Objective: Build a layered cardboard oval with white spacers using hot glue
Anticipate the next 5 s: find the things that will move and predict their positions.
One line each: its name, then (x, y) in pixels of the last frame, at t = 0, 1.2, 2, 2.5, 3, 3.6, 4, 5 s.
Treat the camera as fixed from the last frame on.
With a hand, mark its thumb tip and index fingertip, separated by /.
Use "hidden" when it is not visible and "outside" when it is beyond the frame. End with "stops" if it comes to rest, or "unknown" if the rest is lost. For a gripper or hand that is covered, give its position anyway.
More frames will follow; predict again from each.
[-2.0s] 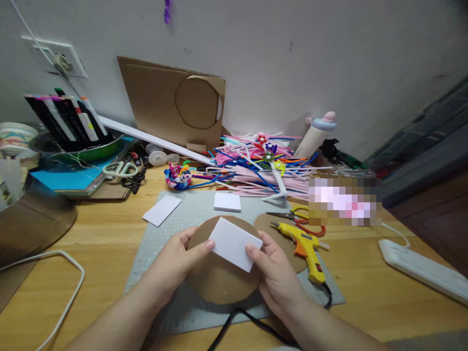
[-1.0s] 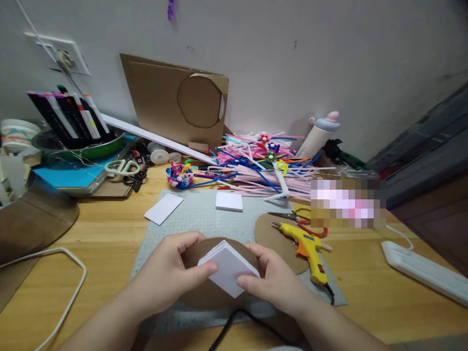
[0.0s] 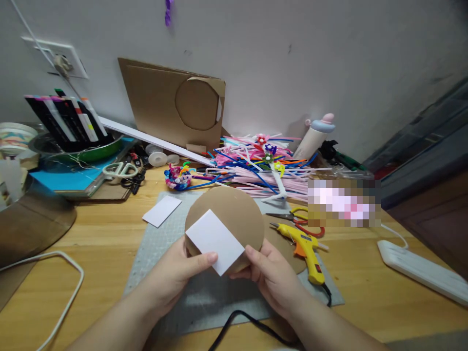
brown cardboard oval: (224, 230) (231, 294) (228, 293) (228, 283) (225, 283) (229, 294) (228, 281) (206, 259)
white rectangular spacer block: (214, 242) (209, 295) (213, 282) (214, 271) (227, 268) (231, 276) (226, 264) (188, 252)
left hand: (219, 251)/(220, 229) (226, 281)/(217, 286) (224, 264)/(227, 245) (222, 257)/(215, 221) (229, 272)/(224, 256) (233, 279)/(230, 266) (229, 261)/(225, 245) (191, 223)/(183, 207)
right hand: (248, 246)/(237, 234) (244, 276)/(238, 261) (234, 270)/(232, 255) (237, 262)/(237, 248) (235, 272)/(231, 250) (236, 280)/(230, 265) (243, 265)/(234, 242) (231, 265)/(233, 261)

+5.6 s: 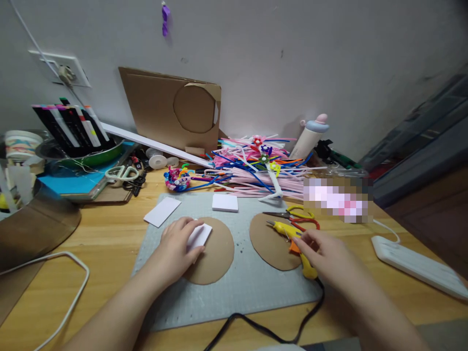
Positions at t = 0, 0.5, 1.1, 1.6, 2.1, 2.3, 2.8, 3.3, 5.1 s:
white rectangular spacer block: (196, 239) (208, 232) stops
white rectangular spacer block: (225, 203) (225, 203) (225, 203) (225, 203) (229, 203) (233, 187) (221, 243) (225, 255) (220, 245)
yellow hot glue gun: (298, 241) (297, 238) (324, 223) (307, 191) (290, 206) (294, 203) (273, 233) (267, 239) (269, 245)
left hand: (200, 243)/(205, 225) (216, 256)/(219, 223) (228, 241)/(230, 212) (229, 243)/(232, 215) (234, 212)/(239, 199) (240, 194)/(236, 182) (213, 227)/(228, 224) (218, 244)/(228, 233) (210, 242)/(218, 221)
right hand: (294, 238)/(302, 251) (296, 250)/(304, 246) (310, 225)/(305, 218) (295, 206)/(297, 202) (276, 216)/(276, 212) (279, 213)/(278, 204) (268, 235)/(255, 245) (262, 243)/(258, 258) (263, 249)/(262, 266)

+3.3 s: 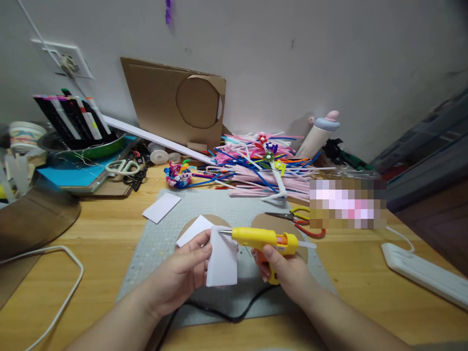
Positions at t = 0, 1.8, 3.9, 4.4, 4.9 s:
white rectangular spacer block: (222, 256) (218, 246) (210, 234) (208, 230) (206, 231)
left hand: (215, 246)/(227, 233) (207, 242)/(217, 220) (202, 240)/(204, 212) (197, 234)/(200, 207) (196, 236)/(198, 206)
right hand: (262, 246)/(258, 262) (264, 252)/(262, 270) (258, 240)/(263, 250) (258, 254)/(256, 271) (261, 242)/(267, 263)

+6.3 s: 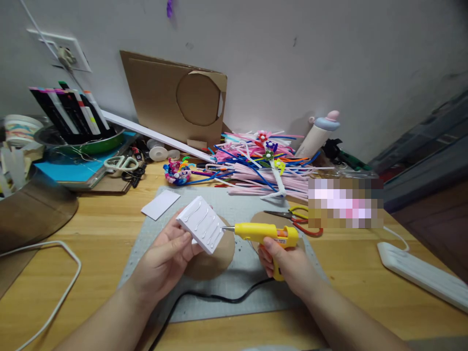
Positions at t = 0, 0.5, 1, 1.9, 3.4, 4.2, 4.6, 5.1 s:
brown cardboard oval: (207, 249) (207, 249) (207, 249) (207, 249) (226, 243) (223, 242) (221, 236) (224, 259)
white rectangular spacer block: hidden hidden hidden (195, 230) (222, 254) (221, 255) (219, 250) (224, 279)
white rectangular spacer block: (201, 225) (204, 232) (207, 237) (244, 268) (244, 216) (237, 223) (233, 217) (230, 239)
yellow hot glue gun: (269, 238) (284, 222) (296, 237) stops
left hand: (192, 230)/(195, 201) (196, 237)/(201, 211) (190, 230)/(208, 214) (192, 242)/(205, 209) (216, 241)/(217, 227) (214, 244)/(208, 221) (210, 237)/(205, 219) (213, 235)/(205, 221)
right hand: (262, 235)/(270, 256) (276, 222)/(272, 230) (299, 231)/(303, 249) (265, 256)/(222, 277) (249, 234)/(248, 214) (244, 239)/(242, 222) (256, 224)/(266, 199) (243, 235)/(238, 229)

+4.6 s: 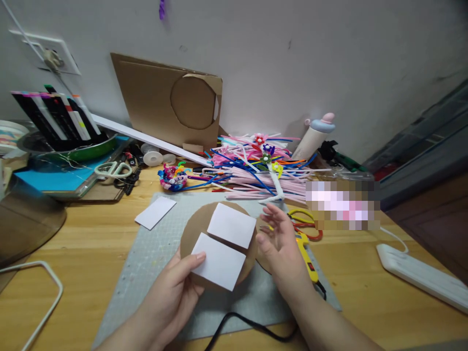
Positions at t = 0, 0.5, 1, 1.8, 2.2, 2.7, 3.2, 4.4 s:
brown cardboard oval: (219, 246) (224, 273) (224, 275) (223, 277) (224, 277) (224, 275) (221, 280) (222, 281)
white rectangular spacer block: (218, 261) (224, 296) (224, 302) (224, 302) (225, 302) (225, 297) (221, 301) (222, 301)
white rectangular spacer block: (232, 225) (229, 251) (227, 258) (228, 259) (228, 261) (225, 251) stops
left hand: (208, 249)/(203, 227) (211, 247)/(202, 230) (217, 256)/(207, 239) (221, 257)/(210, 242) (220, 260)/(211, 245) (211, 254)/(205, 229) (208, 249)/(203, 234) (209, 249)/(204, 235)
right hand: (256, 233)/(266, 206) (243, 247)/(238, 238) (247, 250)/(237, 247) (242, 251)/(235, 245) (252, 240)/(243, 250) (244, 241)/(243, 230) (241, 244)/(241, 235) (241, 243)/(241, 236)

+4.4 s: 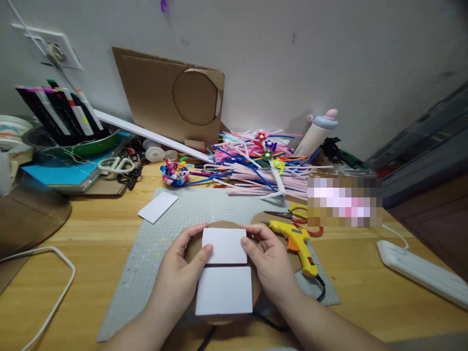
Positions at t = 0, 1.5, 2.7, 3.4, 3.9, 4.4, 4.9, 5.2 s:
brown cardboard oval: (223, 272) (224, 248) (224, 256) (213, 260) (213, 257) (213, 257) (214, 260) (219, 253)
white rectangular spacer block: (224, 291) (242, 242) (241, 255) hidden hidden hidden hidden hidden
white rectangular spacer block: (224, 246) (208, 241) (207, 254) hidden hidden hidden hidden hidden
left hand: (211, 241)/(206, 228) (195, 252)/(191, 213) (218, 249)/(216, 233) (167, 220)/(166, 216) (167, 223)/(167, 219) (170, 226)/(166, 217) (191, 237)/(186, 222) (190, 227)/(190, 217)
right hand: (242, 236)/(242, 230) (242, 241)/(232, 231) (236, 248)/(230, 233) (200, 315)/(197, 254) (178, 270)/(186, 231) unknown

